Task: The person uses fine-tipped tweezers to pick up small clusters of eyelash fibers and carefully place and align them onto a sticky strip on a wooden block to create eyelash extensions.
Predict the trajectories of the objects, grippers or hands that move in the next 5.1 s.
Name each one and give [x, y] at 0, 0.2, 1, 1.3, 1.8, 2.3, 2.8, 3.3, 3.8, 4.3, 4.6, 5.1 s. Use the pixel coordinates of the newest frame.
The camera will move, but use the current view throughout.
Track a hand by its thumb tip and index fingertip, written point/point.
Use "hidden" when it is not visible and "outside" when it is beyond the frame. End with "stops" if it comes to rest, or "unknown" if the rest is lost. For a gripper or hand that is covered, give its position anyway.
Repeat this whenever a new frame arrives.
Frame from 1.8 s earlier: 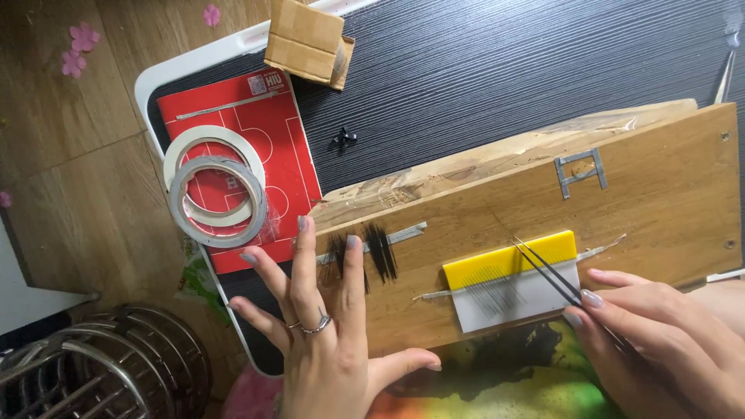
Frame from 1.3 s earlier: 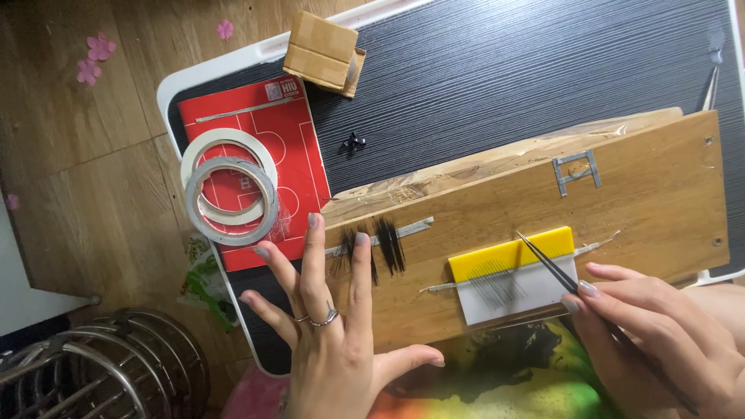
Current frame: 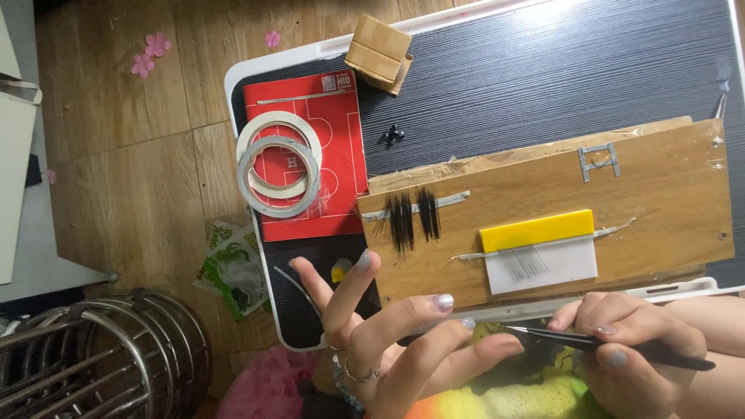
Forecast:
black fine-tipped tweezers: [611, 347] [619, 346] [617, 362] [589, 380] [583, 380] [625, 377] [591, 381] [584, 383] [584, 376] [579, 381] [582, 382] [602, 376]
left hand: [523, 347]/[460, 329] [526, 383]/[457, 338] [481, 341]/[481, 340] [483, 342]/[482, 342] [486, 347]/[486, 343] [488, 347]/[487, 340] [488, 352]/[490, 342] [488, 352]/[491, 343] [485, 341]/[485, 342] [486, 342]/[486, 343] [487, 343]/[488, 342] [469, 379]/[485, 322]
right hand: [613, 352]/[606, 338] [625, 350]/[618, 337] [625, 371]/[619, 352] [596, 405]/[609, 382] [598, 408]/[608, 386] [650, 404]/[644, 382] [604, 398]/[619, 386] [604, 400]/[608, 388] [602, 404]/[605, 380] [585, 407]/[592, 384] [586, 403]/[598, 383] [623, 393]/[631, 382]

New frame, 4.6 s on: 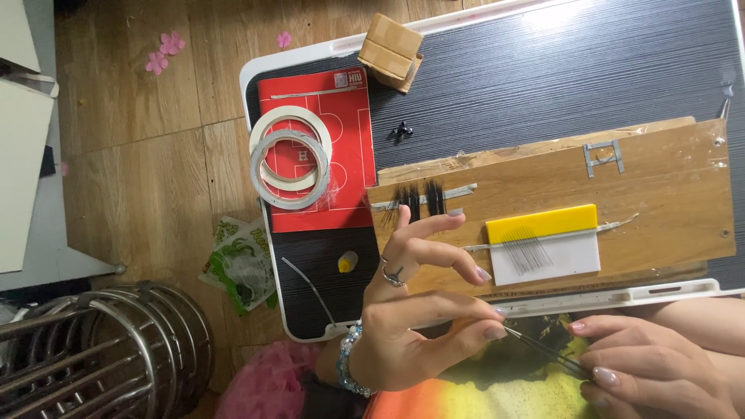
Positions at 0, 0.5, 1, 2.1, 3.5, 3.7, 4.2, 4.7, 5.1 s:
black fine-tipped tweezers: [584, 371] [605, 365] [699, 331] [676, 257] [676, 254] [676, 254] [675, 253] [678, 255] [685, 265]
left hand: [493, 322]/[494, 322] [476, 349]/[492, 302] [482, 332]/[487, 289] [487, 331]/[488, 292] [501, 327]/[498, 292] [502, 328]/[497, 291] [500, 330]/[494, 294] [503, 329]/[497, 294] [502, 332]/[500, 295]
right hand: [588, 393]/[600, 371] [625, 382]/[633, 370] [668, 315]/[697, 310] [655, 231]/[669, 241] [654, 228]/[668, 233] [651, 228]/[669, 231] [651, 228]/[664, 233] [653, 229]/[666, 236] [661, 238]/[672, 245]

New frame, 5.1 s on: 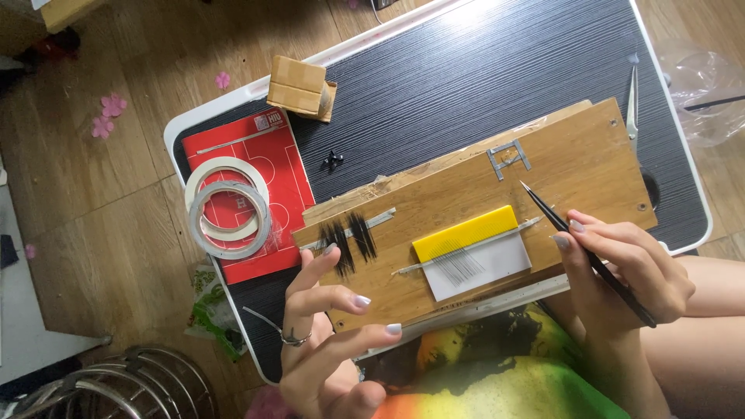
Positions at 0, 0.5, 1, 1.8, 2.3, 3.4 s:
black fine-tipped tweezers: [590, 256] [600, 269] [655, 332] [566, 311] [554, 306] [544, 309]
thin black eyelash fiber cluster: [516, 176] [521, 185] [504, 216] [479, 261] [484, 270] [475, 264]
left hand: [367, 396]/[395, 338] [369, 398]/[395, 337] [367, 407]/[392, 343] [466, 301]/[424, 252] [459, 282]/[420, 237] [462, 283]/[424, 235]
right hand: [564, 233]/[577, 238] [573, 241]/[587, 250] [639, 329]/[648, 319] [559, 318]/[556, 301] [564, 327]/[563, 300] [542, 317]/[544, 304]

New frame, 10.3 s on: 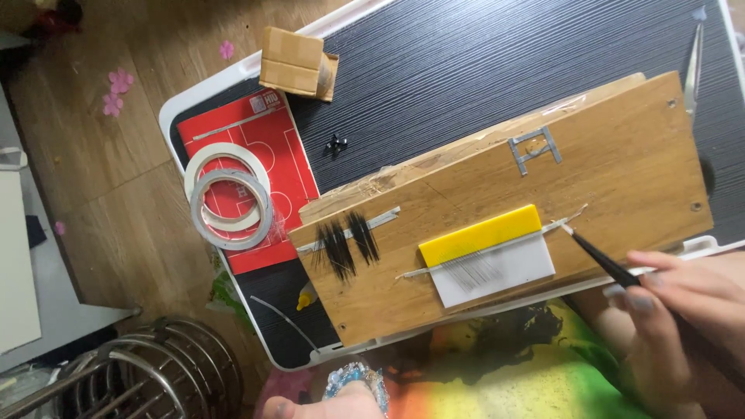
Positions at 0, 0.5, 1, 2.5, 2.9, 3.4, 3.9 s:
black fine-tipped tweezers: [647, 293] [647, 280] [655, 330] [588, 331] stops
right hand: [646, 292]/[657, 289] [615, 246]/[632, 254] [650, 328]/[657, 328] [607, 341]/[601, 325] stops

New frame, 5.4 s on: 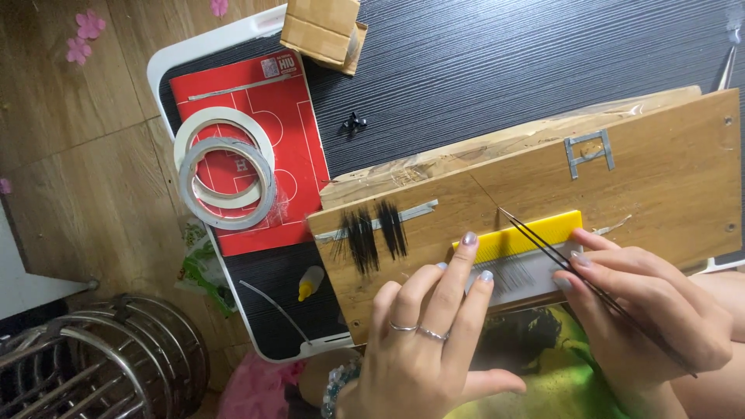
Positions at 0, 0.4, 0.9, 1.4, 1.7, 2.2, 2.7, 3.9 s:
black fine-tipped tweezers: [598, 292] [614, 294] [703, 278] [695, 292] [685, 332] [616, 345] [616, 337] [614, 327]
left hand: [537, 381]/[480, 284] [537, 384]/[482, 285] [552, 389]/[485, 291] [549, 393]/[487, 293] [550, 387]/[489, 289] [550, 352]/[489, 269] [547, 347]/[486, 267] [545, 340]/[485, 264]
right hand: [563, 271]/[584, 270] [576, 272]/[597, 271] [686, 254]/[698, 266] [669, 268]/[682, 278] [686, 330]/[657, 332] [632, 358]/[635, 340] [635, 349]/[630, 335] [632, 339]/[632, 327]

